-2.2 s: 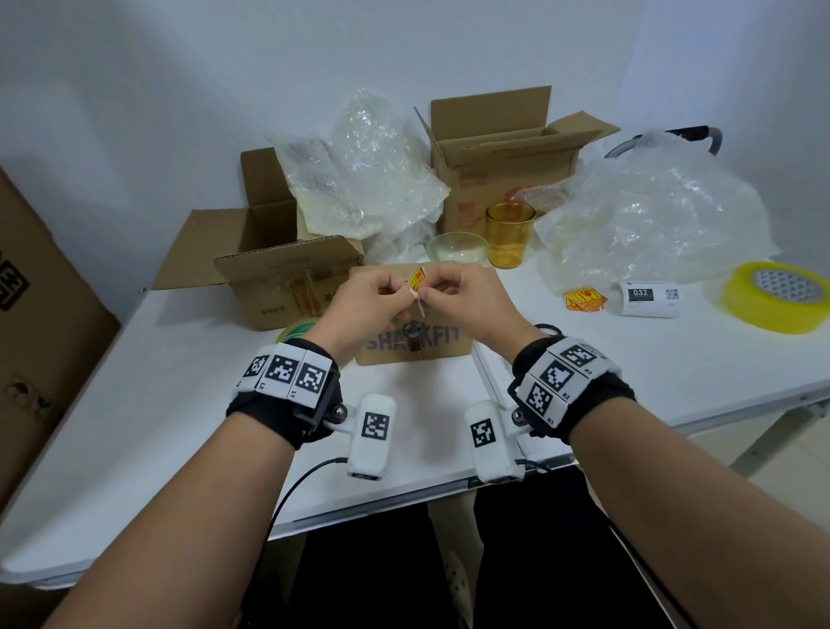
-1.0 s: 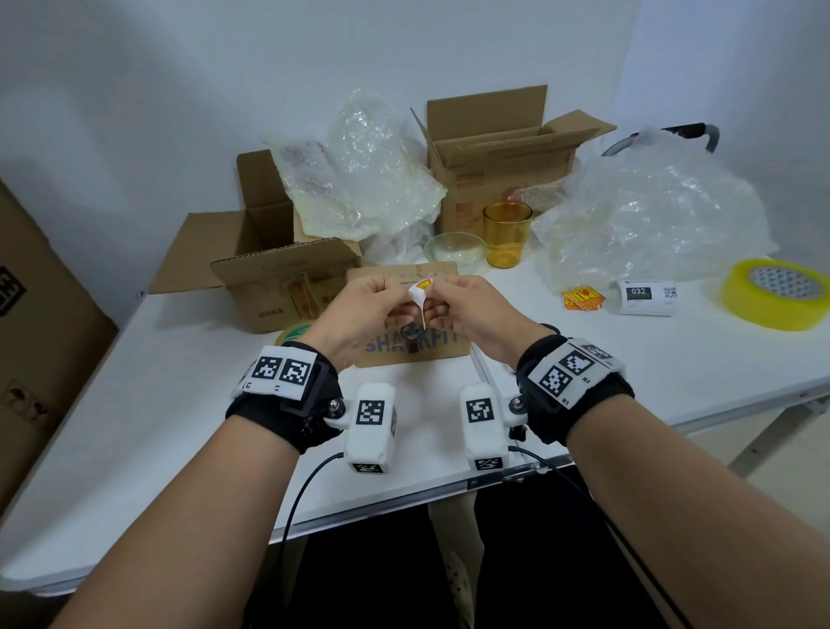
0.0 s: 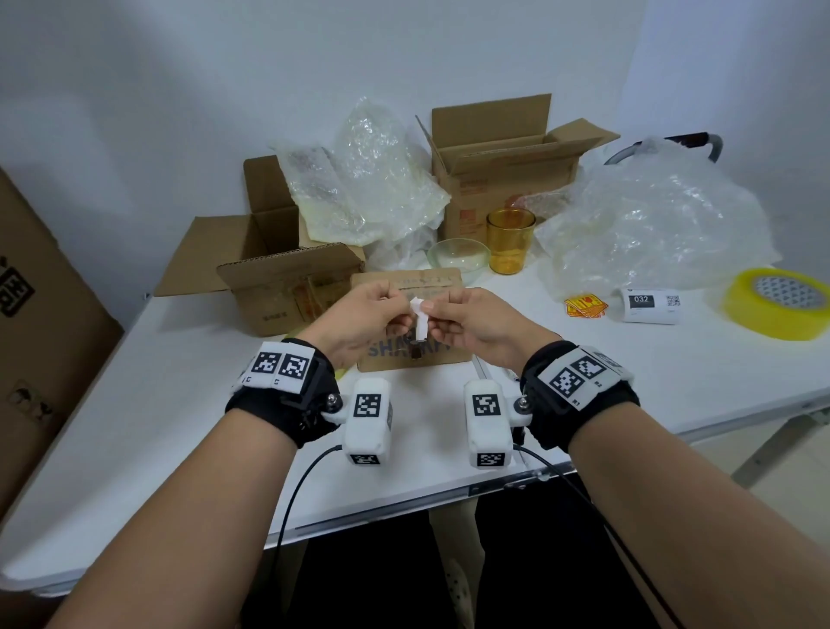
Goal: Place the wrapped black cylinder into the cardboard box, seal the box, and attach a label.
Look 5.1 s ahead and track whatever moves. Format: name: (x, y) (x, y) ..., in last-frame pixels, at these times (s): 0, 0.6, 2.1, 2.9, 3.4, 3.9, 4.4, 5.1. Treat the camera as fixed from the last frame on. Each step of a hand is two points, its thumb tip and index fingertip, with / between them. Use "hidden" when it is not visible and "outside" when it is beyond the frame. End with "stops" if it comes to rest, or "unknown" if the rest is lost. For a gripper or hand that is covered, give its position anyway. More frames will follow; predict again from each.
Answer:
small white sticker backing paper: (419, 316) (420, 305) (414, 308) (413, 311) (418, 322) (418, 315) (404, 311) (393, 303)
left hand: (411, 304)/(407, 305) (427, 319)/(422, 321) (415, 317)/(415, 326) (421, 336)/(414, 338) (412, 330)/(414, 338) (417, 308)/(413, 318) (397, 303)/(398, 310) (385, 296)/(383, 304)
right hand: (422, 307)/(427, 310) (426, 307)/(430, 308) (420, 318)/(423, 324) (419, 323)/(426, 328) (424, 329)/(428, 333) (424, 321)/(422, 323) (419, 316)/(419, 317) (423, 312)/(426, 314)

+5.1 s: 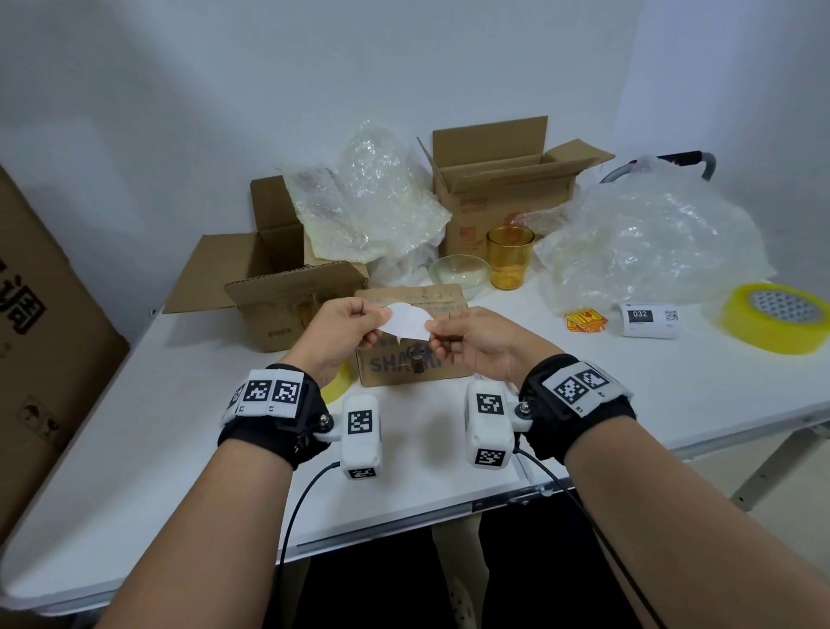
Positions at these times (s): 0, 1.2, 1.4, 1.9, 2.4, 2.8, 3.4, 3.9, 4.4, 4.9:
yellow and red fragile sticker: (419, 324) (565, 287) (580, 287) (529, 269) (454, 269) (427, 297) (427, 332) (447, 342) (450, 339) (447, 313)
left hand: (388, 313)/(386, 320) (464, 259)/(476, 264) (498, 270)/(509, 274) (515, 250)/(511, 274) (444, 267)/(444, 272) (411, 299)/(416, 302) (411, 333)/(410, 337) (426, 346)/(433, 335) (413, 335)/(431, 313) (413, 302)/(432, 287)
right hand: (426, 328)/(428, 330) (561, 293)/(565, 298) (576, 296)/(585, 291) (532, 277)/(533, 281) (455, 290)/(456, 276) (442, 289)/(442, 284) (441, 326)/(443, 325) (464, 330)/(463, 333) (463, 333)/(464, 338) (460, 306)/(460, 312)

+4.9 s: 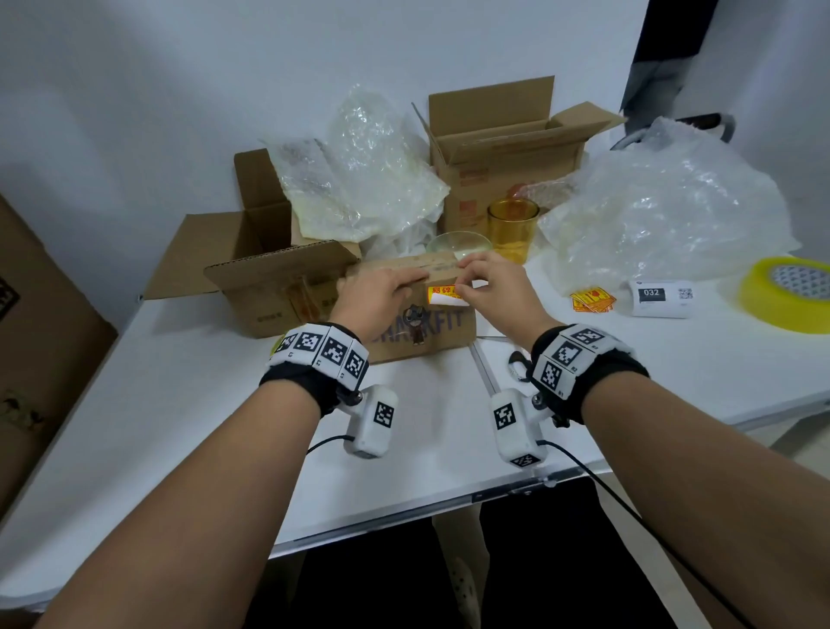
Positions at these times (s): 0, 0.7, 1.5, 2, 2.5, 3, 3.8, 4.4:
yellow and red fragile sticker: (445, 294) (448, 279) (445, 278) (447, 279) (445, 281) (445, 285) (454, 285) (446, 273)
left hand: (407, 284)/(428, 267) (407, 273)/(434, 260) (412, 270)/(436, 257) (441, 272)/(430, 267) (436, 271)/(431, 268) (436, 273)/(432, 270) (437, 273)/(431, 271) (432, 258)/(426, 253)
right hand: (459, 287)/(458, 294) (458, 271)/(458, 277) (457, 266)/(461, 274) (456, 268)/(463, 272) (454, 272)/(460, 278) (454, 282)/(468, 254) (469, 277)/(459, 256) (457, 271)/(452, 241)

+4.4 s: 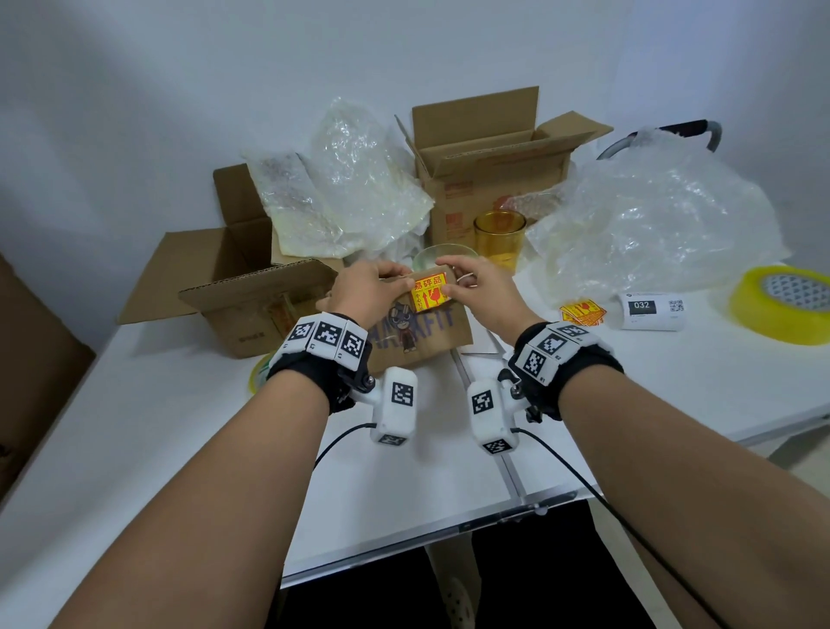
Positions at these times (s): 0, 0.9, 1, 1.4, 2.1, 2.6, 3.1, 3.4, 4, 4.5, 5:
yellow and red fragile sticker: (431, 291) (429, 288) (430, 289) (430, 290) (427, 287) (431, 296) (436, 310) (436, 326) (440, 354) stops
small sealed SHARKFIT cardboard box: (403, 320) (402, 320) (403, 320) (402, 319) (402, 317) (405, 322) (406, 335) (405, 342) (400, 348) stops
left hand: (415, 276)/(409, 271) (411, 273)/(406, 270) (410, 273)/(406, 270) (409, 271)/(404, 267) (432, 298)/(405, 271) (403, 268)/(408, 273) (419, 290)/(412, 291) (409, 300)/(415, 302) (418, 321)/(407, 335) (509, 242)/(513, 264) (568, 251)/(573, 273)
right hand: (441, 288)/(435, 258) (414, 283)/(429, 262) (415, 293)/(431, 261) (425, 308)/(438, 261) (441, 298)/(449, 292) (459, 286)/(454, 305) (452, 281)/(444, 270) (455, 287)/(446, 284) (482, 302)/(466, 318) (625, 306)/(623, 286) (662, 303)/(686, 311)

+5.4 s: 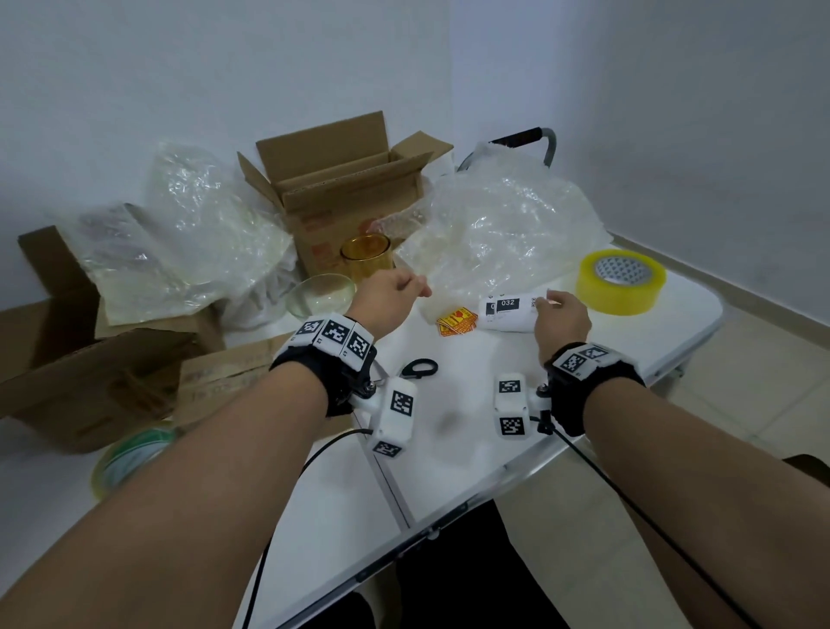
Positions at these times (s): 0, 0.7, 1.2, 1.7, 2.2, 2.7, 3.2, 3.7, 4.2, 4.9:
white 032 shipping label: (510, 311) (316, 294) (255, 332) (256, 340) (220, 330) (249, 362) (253, 369) (257, 373) (261, 360) (275, 344)
left hand: (421, 274)/(430, 292) (241, 266)/(272, 285) (215, 350)/(208, 351) (206, 362)/(219, 356) (191, 339)/(203, 344) (217, 323)/(230, 321) (219, 337)/(233, 333) (222, 325)/(237, 330) (243, 339)/(235, 348) (227, 334)/(237, 342)
right hand: (547, 298)/(550, 294) (334, 274)/(330, 274) (251, 305)/(251, 304) (246, 308)/(244, 310) (228, 308)/(212, 291) (233, 315)/(223, 311) (239, 326)/(224, 320) (239, 323)/(229, 320) (268, 315)/(266, 327) (277, 315)/(281, 323)

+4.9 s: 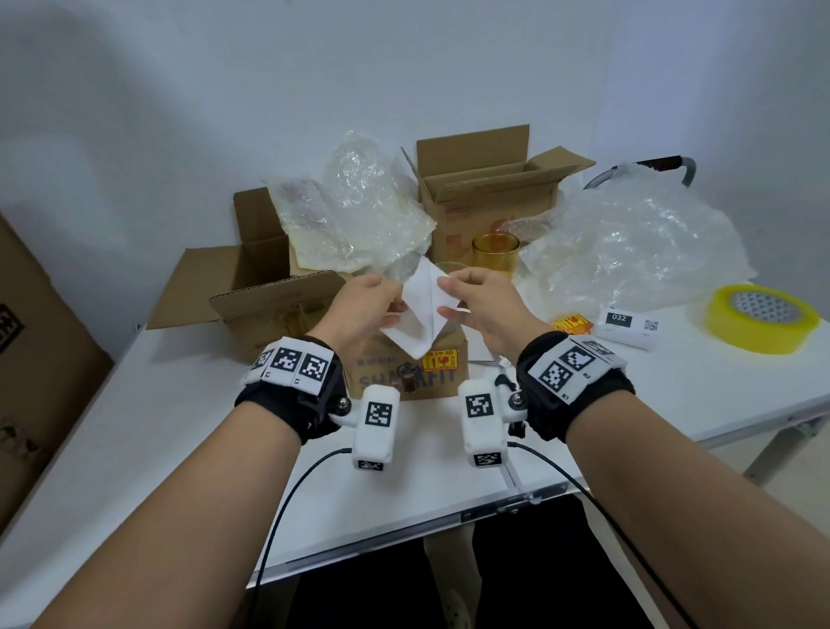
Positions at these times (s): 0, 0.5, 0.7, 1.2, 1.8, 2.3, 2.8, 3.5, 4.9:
yellow and red fragile sticker: (440, 361) (440, 361) (440, 361) (440, 361) (440, 361) (440, 361) (440, 361) (440, 361) (457, 351)
white 032 shipping label: (429, 303) (463, 286) (511, 290) (645, 294) (555, 294) (463, 280) (410, 264) (394, 312) (414, 321)
white shipping label backing sheet: (410, 318) (409, 285) (448, 269) hidden hidden hidden hidden hidden hidden
left hand: (402, 286)/(407, 294) (377, 286)/(369, 278) (408, 252)/(417, 252) (503, 271)/(508, 276) (507, 276)/(584, 269) (435, 268)/(433, 267) (369, 256)/(371, 255) (348, 297)/(347, 305) (379, 318)/(385, 317)
right hand: (441, 278)/(445, 285) (488, 292)/(485, 286) (541, 302)/(538, 295) (647, 315)/(639, 311) (576, 275)/(570, 276) (491, 296)/(473, 269) (466, 256)/(443, 267) (435, 302)/(432, 314) (462, 307)/(441, 297)

